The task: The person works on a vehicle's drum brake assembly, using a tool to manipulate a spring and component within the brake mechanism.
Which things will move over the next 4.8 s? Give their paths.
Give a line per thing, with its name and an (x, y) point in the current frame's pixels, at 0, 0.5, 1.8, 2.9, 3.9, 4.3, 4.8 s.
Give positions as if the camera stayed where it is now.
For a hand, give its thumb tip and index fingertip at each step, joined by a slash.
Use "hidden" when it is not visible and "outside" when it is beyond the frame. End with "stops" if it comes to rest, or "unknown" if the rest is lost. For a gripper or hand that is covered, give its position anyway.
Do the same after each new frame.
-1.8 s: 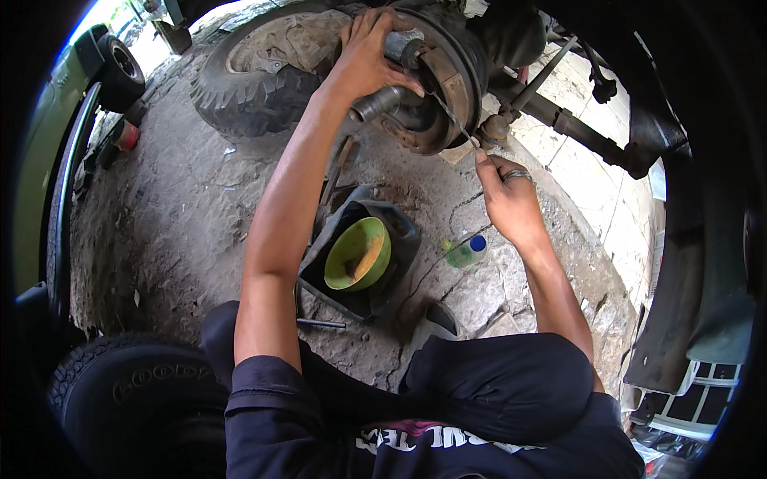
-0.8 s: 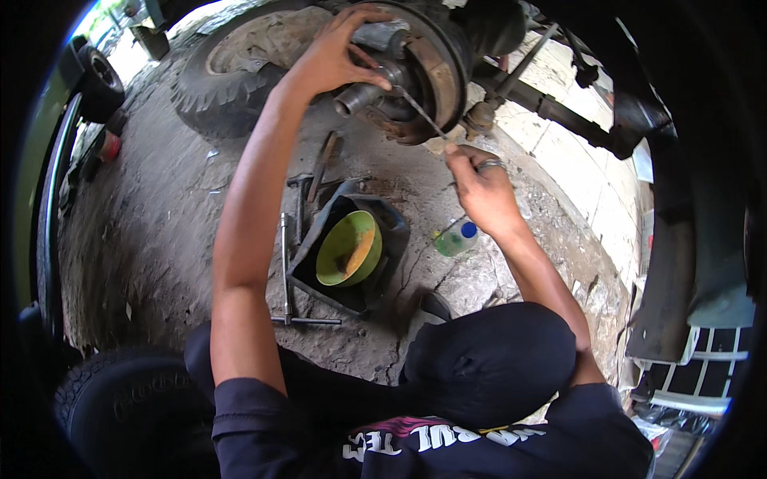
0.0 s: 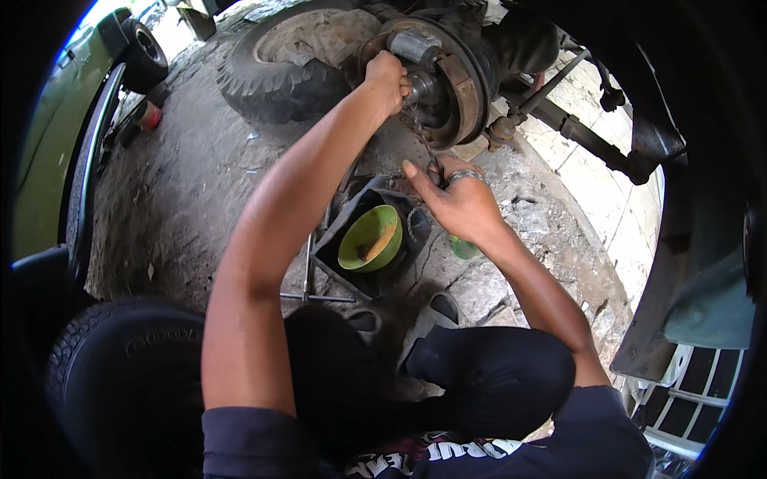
twisted grey cord: (428, 146) (424, 126) (416, 116) (401, 106) (432, 132) (459, 124) (475, 129)
reddish brake return spring: hidden hidden hidden hidden hidden (401, 65) (426, 76)
left hand: (382, 51)/(398, 65) (390, 54)/(392, 64) (396, 57)/(400, 68) (389, 54)/(406, 65) (392, 57)/(406, 70) (429, 105)/(439, 115) (427, 90)/(468, 37)
right hand: (410, 169)/(439, 186) (423, 145)/(440, 179) (413, 127)/(417, 132) (403, 138)/(399, 114) (438, 145)/(433, 179) (467, 137)/(475, 164) (484, 145)/(493, 168)

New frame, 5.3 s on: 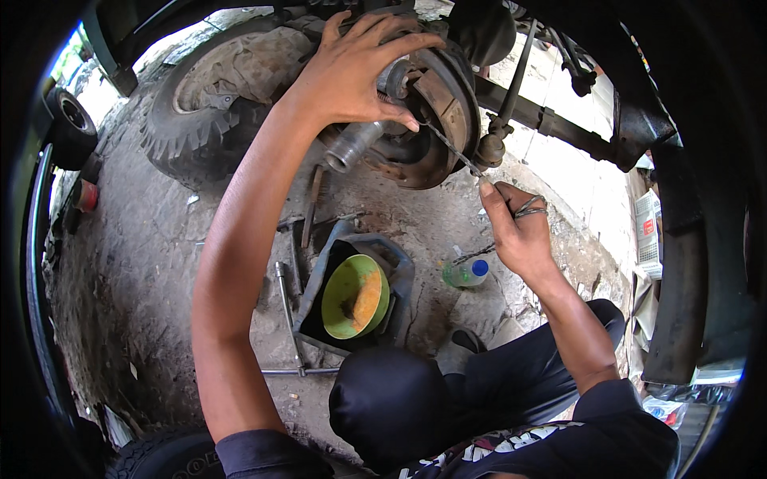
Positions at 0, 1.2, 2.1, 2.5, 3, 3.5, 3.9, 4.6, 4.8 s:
twisted grey cord: (470, 164) (470, 174) (476, 172) (477, 170) (483, 173) (482, 173) (485, 174) (475, 176) (464, 177)
left hand: (410, 126)/(444, 44) (411, 120)/(438, 38) (412, 126)/(443, 40) (414, 125)/(442, 40) (414, 120)/(440, 39) (407, 124)/(446, 45) (405, 119)/(440, 43) (397, 124)/(440, 44) (387, 130)/(433, 45)
right hand: (486, 188)/(496, 219) (485, 200)/(491, 234) (493, 196)/(498, 223) (495, 196)/(500, 222) (497, 197)/(504, 224) (497, 198)/(505, 226) (499, 199)/(506, 231) (490, 199)/(501, 230) (482, 201)/(490, 232)

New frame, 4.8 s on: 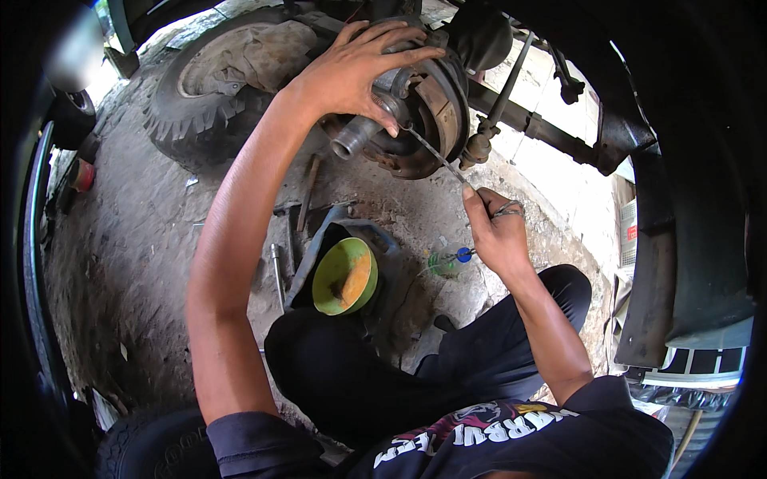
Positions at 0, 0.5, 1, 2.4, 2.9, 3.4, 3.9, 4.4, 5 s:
twisted grey cord: (453, 170) (449, 166) (454, 168) (457, 176) (468, 176) (469, 175) (470, 177) (468, 176) (474, 178)
left hand: (387, 124)/(434, 54) (349, 35)/(316, 37) (325, 79)/(331, 71) (348, 82)/(342, 73) stops
right hand: (468, 191)/(474, 219) (464, 189)/(470, 216) (468, 186)/(473, 215) (466, 195)/(474, 222) (481, 191)/(495, 218) (483, 192)/(497, 219) (485, 194)/(497, 222) (482, 195)/(497, 224) (489, 196)/(501, 225)

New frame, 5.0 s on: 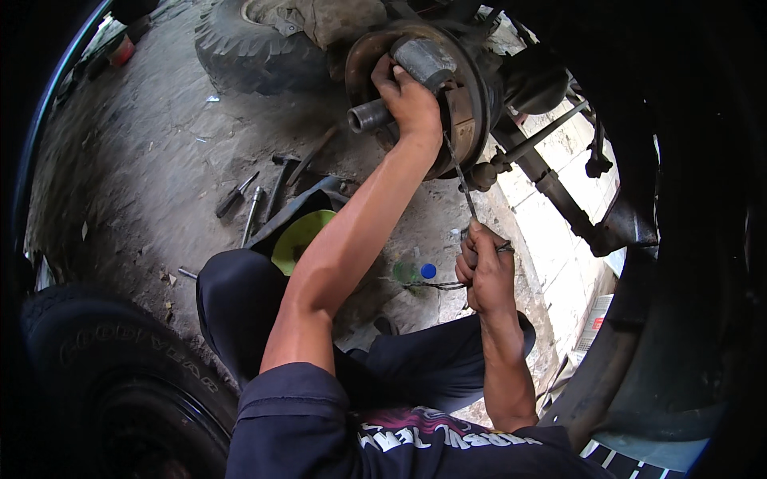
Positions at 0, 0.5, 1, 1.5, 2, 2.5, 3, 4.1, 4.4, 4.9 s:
twisted grey cord: (469, 200) (466, 200) (466, 198) (468, 199) (467, 198) (467, 199) (453, 198) (439, 194) (451, 191) (459, 182)
left hand: (395, 65)/(391, 52) (397, 66)/(395, 54) (396, 64)/(393, 52) (398, 65)/(395, 52) (398, 64)/(395, 53) (400, 64)/(394, 53) (383, 60)/(390, 59) (375, 34)/(382, 63) (394, 62)/(392, 81) (414, 89)/(416, 106)
right hand: (476, 223)/(476, 254) (475, 219)/(476, 253) (474, 219)/(475, 254) (476, 221)/(476, 254) (475, 218)/(476, 252) (476, 222)/(477, 255) (457, 216)/(456, 249) (445, 214)/(439, 238) (455, 213)/(442, 233) (467, 211)/(459, 232)

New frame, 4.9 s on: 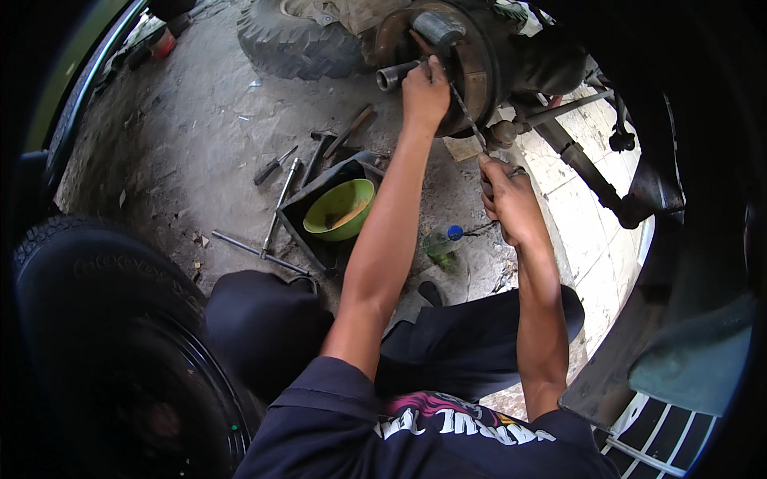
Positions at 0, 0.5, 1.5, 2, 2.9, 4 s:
twisted grey cord: (478, 137) (487, 142) (489, 142) (490, 150) (477, 146) (488, 153)
left hand: (434, 57)/(438, 75) (444, 57)/(455, 74) (453, 57)/(460, 71) (461, 70)/(463, 81) (444, 61)/(456, 80) (450, 61)/(460, 76)
right hand: (485, 157)/(479, 180) (490, 157)/(493, 183) (493, 158)/(496, 183) (496, 163)/(501, 190) (478, 161)/(484, 189) (492, 167)/(500, 196)

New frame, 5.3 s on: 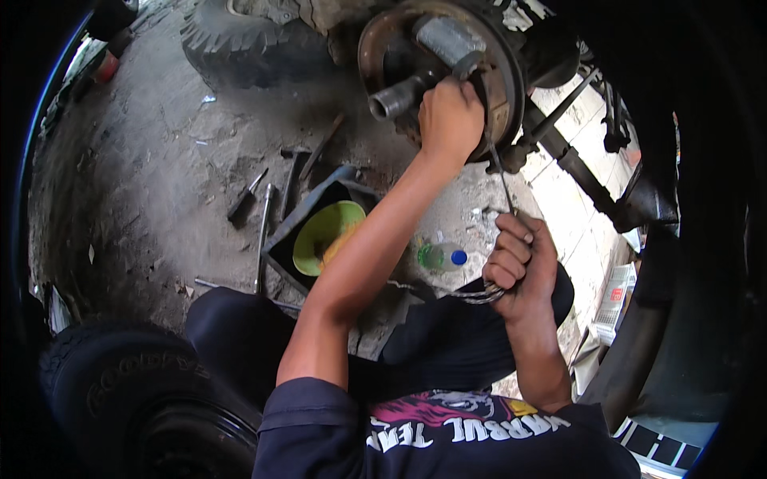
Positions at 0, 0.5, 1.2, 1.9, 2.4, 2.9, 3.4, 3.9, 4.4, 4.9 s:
twisted grey cord: (506, 192) (501, 191) (502, 200) (512, 205) (514, 206) (511, 198) (507, 194) (508, 193) (470, 193) (448, 188)
reddish brake return spring: (434, 60) (427, 56) (426, 62) (428, 57) (429, 60) (429, 58) (425, 59) (425, 59) (411, 50) (406, 47)
left hand: (463, 83)/(460, 95) (453, 74)/(458, 90) (458, 83)/(458, 95) (458, 78)/(462, 95) (459, 83)/(464, 100) (461, 81)/(463, 96) (464, 85)/(462, 100) (454, 82)/(452, 98) (426, 65)/(439, 94) (413, 72)/(410, 82)
right hand: (523, 213)/(529, 239) (516, 209)/(523, 239) (522, 225)/(527, 250) (531, 228)/(536, 252) (536, 229)/(540, 253) (533, 220)/(538, 243) (533, 223)/(538, 247) (530, 215)/(537, 240) (494, 212)/(503, 248) (475, 215)/(456, 242)

